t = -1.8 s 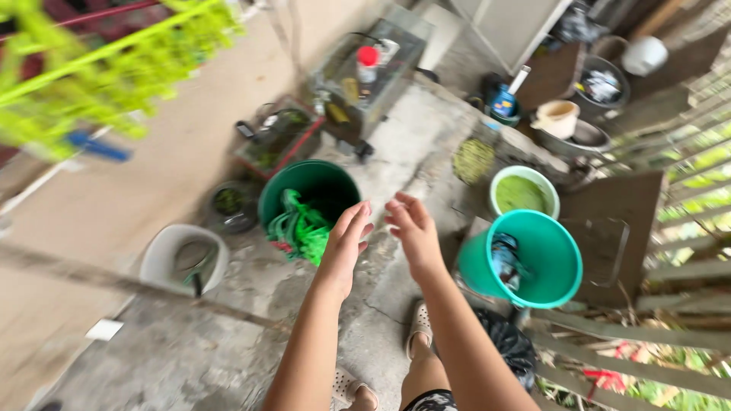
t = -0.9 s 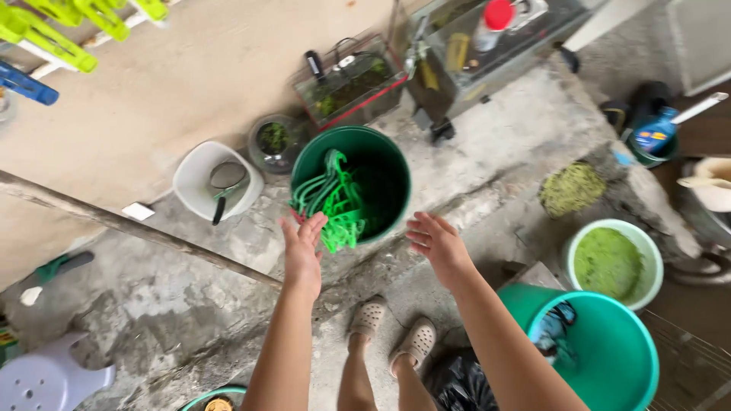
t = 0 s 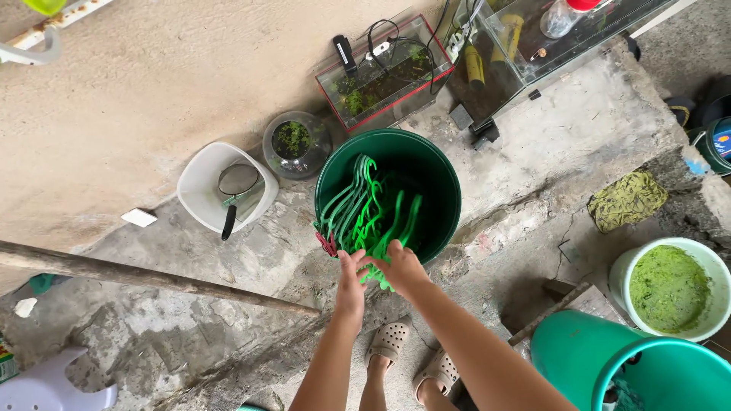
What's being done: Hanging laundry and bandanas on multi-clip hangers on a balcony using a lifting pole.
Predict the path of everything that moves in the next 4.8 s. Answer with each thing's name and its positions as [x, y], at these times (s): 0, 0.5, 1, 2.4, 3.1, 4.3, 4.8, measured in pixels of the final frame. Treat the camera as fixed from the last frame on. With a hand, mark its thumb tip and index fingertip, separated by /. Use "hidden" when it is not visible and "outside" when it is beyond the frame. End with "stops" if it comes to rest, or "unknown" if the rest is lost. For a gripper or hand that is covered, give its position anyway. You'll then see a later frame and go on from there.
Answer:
green multi-clip hanger: [391, 237] [443, 172] [617, 187] hidden hidden hidden hidden
left hand: [338, 255]/[361, 251] [370, 239]/[377, 238] [505, 160]/[503, 137] unknown
right hand: [373, 260]/[393, 252] [514, 186]/[511, 172] outside unknown

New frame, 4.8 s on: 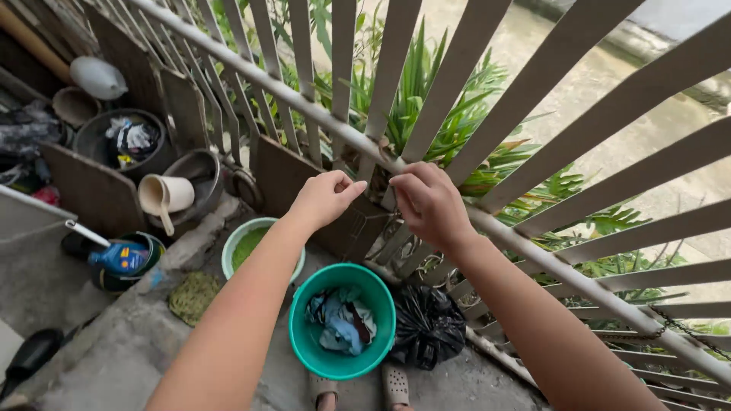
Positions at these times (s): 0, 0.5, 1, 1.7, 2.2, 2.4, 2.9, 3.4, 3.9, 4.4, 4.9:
light blue garment: [343, 330] [343, 330] [343, 330] [341, 315] [340, 342] [328, 340] [298, 356] [302, 321] [305, 284] [295, 277] [281, 276]
white and brown garment: [362, 325] [362, 325] [362, 325] [353, 306] [347, 318] [335, 307] [329, 334] [370, 287] [322, 305] [297, 300] [289, 300]
left hand: [364, 188]/[349, 192] [322, 315]/[326, 323] [319, 336]/[331, 337] [306, 336]/[320, 333] [340, 328]/[336, 323] [313, 324]/[308, 316] [284, 354]/[285, 354] [291, 336]/[288, 317] [309, 305]/[300, 290] [287, 293]/[281, 285] [281, 294]/[268, 288]
right hand: [398, 193]/[394, 184] [366, 295]/[363, 291] [357, 351]/[353, 343] [356, 327]/[358, 327] [354, 348]/[357, 350] [351, 324]/[350, 327] [352, 315]/[351, 289] [389, 271]/[386, 264] [346, 285]/[333, 288] [328, 314]/[324, 300] [335, 313]/[330, 299]

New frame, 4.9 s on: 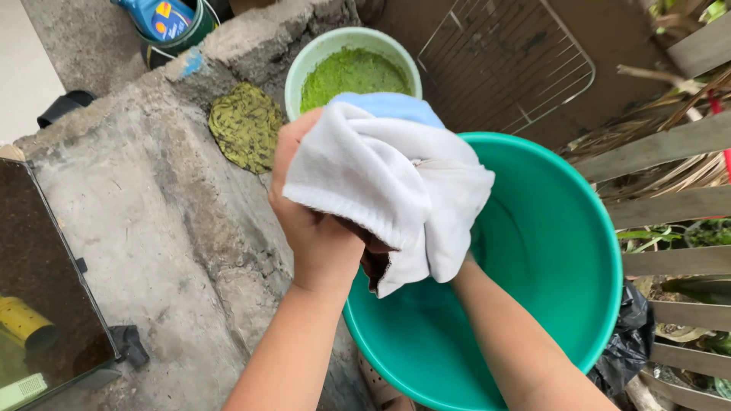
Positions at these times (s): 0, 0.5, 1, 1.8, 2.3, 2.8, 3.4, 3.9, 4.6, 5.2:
blue dinosaur-print tank top: hidden hidden [533, 273] [449, 237] [489, 266] [676, 218] hidden hidden hidden hidden
light blue garment: [388, 110] [413, 152] [417, 236] [417, 236] [417, 236] [417, 236] [417, 236] [417, 236] hidden hidden
white and brown garment: [386, 194] [422, 242] [439, 302] [439, 302] [439, 302] [439, 302] [439, 302] hidden hidden hidden
mint green patterned cloth: hidden hidden [523, 234] [509, 245] [498, 295] [498, 295] [498, 295] hidden hidden hidden
turquoise cloth: [466, 285] [473, 271] [562, 315] [472, 258] [470, 254] [467, 248] [483, 259] [483, 259] [483, 259] hidden
left hand: [371, 163]/[336, 124] [429, 228]/[364, 174] [474, 283]/[461, 252] [417, 267]/[433, 246] [506, 266]/[493, 193] unknown
right hand: [434, 245]/[434, 219] [470, 248]/[466, 224] [599, 309]/[582, 282] [601, 285]/[557, 269] [529, 230]/[495, 222] outside unknown

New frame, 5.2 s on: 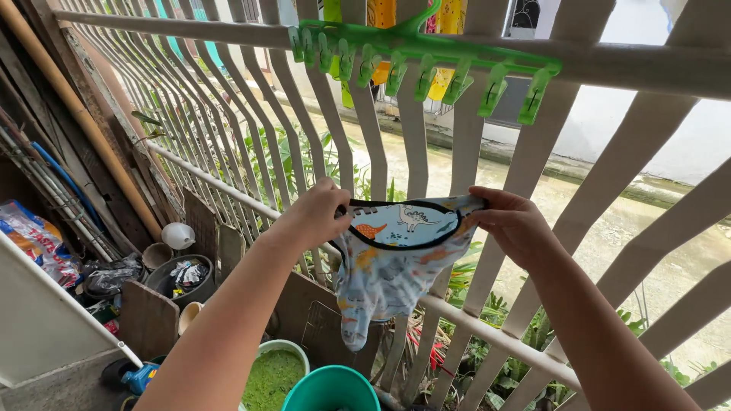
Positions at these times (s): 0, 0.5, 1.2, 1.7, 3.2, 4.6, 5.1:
green multi-clip hanger: [405, 43] [405, 43] [409, 44] [402, 46] [416, 54] [405, 48] [401, 40]
blue dinosaur-print tank top: [394, 260] [404, 242] [460, 227] [487, 240] [434, 231] [489, 228] [454, 217]
left hand: [352, 218]/[345, 209] [412, 175]/[400, 150] [494, 141]/[497, 152] [494, 133]/[509, 135] [427, 158]/[425, 159] [436, 126]/[447, 129] [436, 134]/[444, 137]
right hand: [480, 209]/[472, 190] [456, 174]/[454, 176] [554, 78]/[542, 88] [526, 107]/[518, 110] [440, 139]/[447, 131] [511, 83]/[506, 60] [499, 109]/[491, 106]

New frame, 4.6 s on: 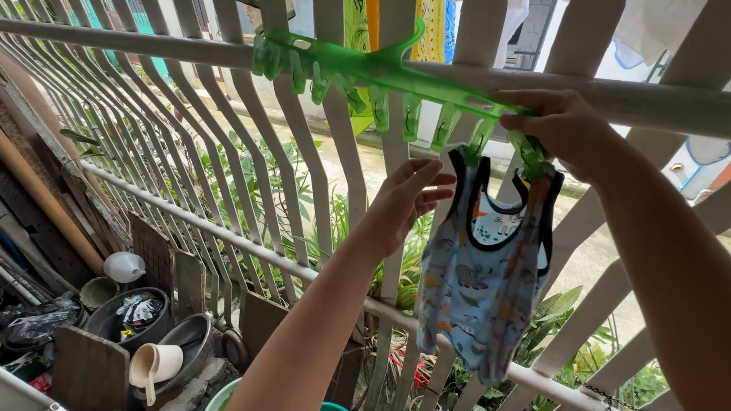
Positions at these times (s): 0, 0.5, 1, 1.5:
green multi-clip hanger: [383, 72] [380, 65] [391, 77] [391, 92]
blue dinosaur-print tank top: [489, 268] [449, 255] [412, 288] [395, 262]
left hand: [431, 164]/[439, 163] [430, 171]/[435, 171] [414, 196]/[411, 190] [403, 198]/[405, 199]
right hand: [505, 116]/[497, 92] [492, 142]/[481, 137] [433, 189]/[434, 172] [417, 192]/[451, 172]

